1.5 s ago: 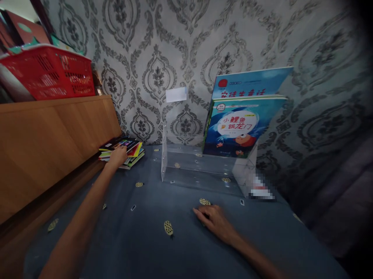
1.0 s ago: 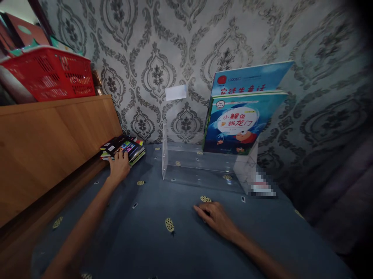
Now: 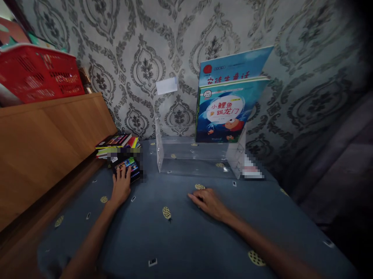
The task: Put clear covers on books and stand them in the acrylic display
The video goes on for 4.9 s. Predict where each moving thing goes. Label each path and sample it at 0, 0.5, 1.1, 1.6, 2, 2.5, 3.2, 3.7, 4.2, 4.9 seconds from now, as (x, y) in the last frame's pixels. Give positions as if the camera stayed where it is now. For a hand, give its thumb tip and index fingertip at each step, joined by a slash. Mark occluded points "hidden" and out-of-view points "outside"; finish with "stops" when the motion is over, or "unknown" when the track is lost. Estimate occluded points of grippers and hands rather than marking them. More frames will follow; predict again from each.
dark blue military sports book: (126, 167) (133, 185) (132, 193) (153, 210) (173, 212) (204, 216) (204, 217) (203, 217) (207, 218) (201, 204)
left hand: (124, 184)/(130, 167) (131, 189)/(135, 180) (135, 177)/(135, 171) (156, 189)/(156, 181) (171, 191)/(171, 183) (197, 195)/(197, 185) (188, 191)/(190, 183) (181, 188)/(184, 184) (231, 260)/(231, 227) (218, 239)/(225, 220)
right hand: (187, 193)/(202, 205) (188, 194)/(201, 205) (189, 196)/(199, 207) (189, 196)/(199, 207) (194, 191)/(197, 199) (203, 196)/(198, 189) (207, 195)/(201, 187) (218, 192)/(210, 186) stops

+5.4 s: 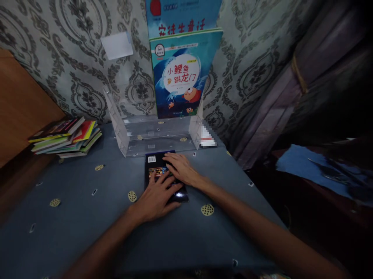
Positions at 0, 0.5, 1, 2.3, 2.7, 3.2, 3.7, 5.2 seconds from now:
dark blue military sports book: (164, 176) (165, 176) (163, 175) (163, 176) (165, 177) (164, 178) (157, 179) (142, 180)
left hand: (181, 203)/(184, 185) (181, 204)/(183, 185) (172, 170)/(177, 165) (170, 176)/(174, 173) (150, 161)/(151, 155) (149, 160)/(148, 153) (147, 159)/(148, 156) (168, 177)/(161, 177)
right hand: (169, 164)/(162, 159) (176, 160)/(170, 156) (179, 158)/(170, 154) (178, 162)/(170, 160) (177, 164)/(171, 161) (176, 165)/(170, 165) (174, 167)/(168, 165) (177, 162)/(170, 160)

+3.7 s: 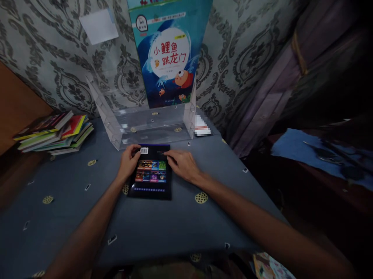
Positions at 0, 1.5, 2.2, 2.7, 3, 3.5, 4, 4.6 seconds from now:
dark blue military sports book: (152, 170) (135, 172) (136, 180) (141, 176) (142, 176) (142, 174) stops
left hand: (141, 151)/(142, 148) (162, 168)/(155, 168) (146, 161)/(145, 160) (136, 159)/(133, 159) (145, 179)/(144, 171) (148, 203)/(153, 188) (147, 197)/(151, 189) (149, 200)/(153, 189)
right hand: (168, 158)/(161, 156) (170, 153)/(163, 151) (166, 163)/(158, 161) (162, 166)/(156, 161) (161, 168)/(155, 161) (160, 168)/(154, 164) (159, 171)/(151, 170) (153, 182)/(149, 171)

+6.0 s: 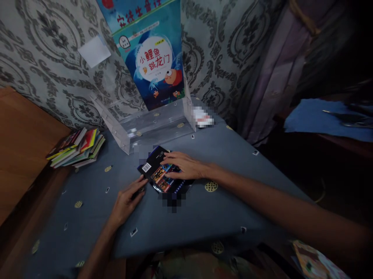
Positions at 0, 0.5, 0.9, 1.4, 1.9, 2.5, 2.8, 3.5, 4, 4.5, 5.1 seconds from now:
dark blue military sports book: (164, 174) (163, 174) (166, 170) (164, 140) (157, 147) (156, 179) (157, 178) (156, 175) (157, 179) (156, 179) (167, 179)
left hand: (143, 191)/(148, 181) (151, 190)/(163, 184) (151, 179)/(161, 172) (140, 144)/(144, 150) (135, 143)/(141, 151) (153, 158)/(155, 161) (162, 169)/(159, 166) (168, 187)/(168, 179) (157, 171)/(159, 162) (156, 169)/(156, 161) (156, 167)/(152, 168)
right hand: (164, 176)/(159, 165) (166, 173)/(161, 164) (167, 167)/(161, 161) (192, 122)/(166, 135) (172, 145)/(168, 149) (169, 162)/(167, 153) (171, 161)/(166, 152) (172, 162)/(168, 159) (177, 178)/(175, 166) (185, 187)/(183, 173) (183, 154)/(183, 157)

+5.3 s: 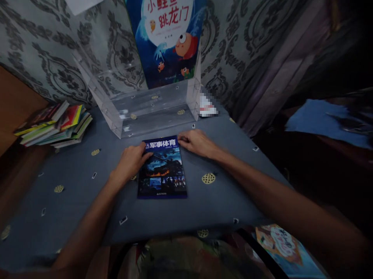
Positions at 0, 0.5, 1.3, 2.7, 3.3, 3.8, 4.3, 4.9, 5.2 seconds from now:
dark blue military sports book: (162, 167) (166, 159) (167, 155) stops
left hand: (150, 152)/(146, 153) (148, 148)/(148, 148) (145, 137)/(146, 140) (179, 173)/(175, 168) (180, 174)/(176, 168) (173, 160)/(171, 161) (148, 142)/(149, 138) (146, 135)/(146, 136) (149, 131)/(149, 136)
right hand: (180, 142)/(177, 144) (177, 140)/(175, 136) (174, 134)/(176, 134) (176, 137)/(172, 132) (184, 171)/(172, 141) (186, 174)/(173, 145) (172, 150)/(169, 136) (171, 146)/(169, 135) (173, 146)/(171, 132)

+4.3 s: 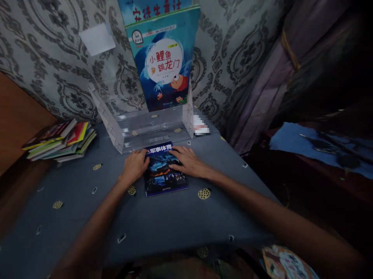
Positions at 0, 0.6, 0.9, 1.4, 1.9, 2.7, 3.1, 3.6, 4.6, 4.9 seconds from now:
dark blue military sports book: (164, 168) (163, 168) (164, 168) (160, 163) (159, 165) (157, 156) (157, 155) (157, 150) (167, 84) (168, 90)
left hand: (147, 157)/(148, 153) (146, 151)/(146, 151) (148, 148)/(149, 152) (143, 144)/(146, 149) (142, 143)/(146, 146) (126, 143)/(140, 143) unknown
right hand: (169, 165)/(166, 152) (168, 162)/(166, 151) (170, 161)/(168, 149) (173, 154)/(170, 146) (171, 156)/(169, 150) (178, 148)/(181, 154) (177, 148)/(183, 151) (175, 146)/(175, 150) (189, 85)/(184, 85) (186, 92)/(181, 91)

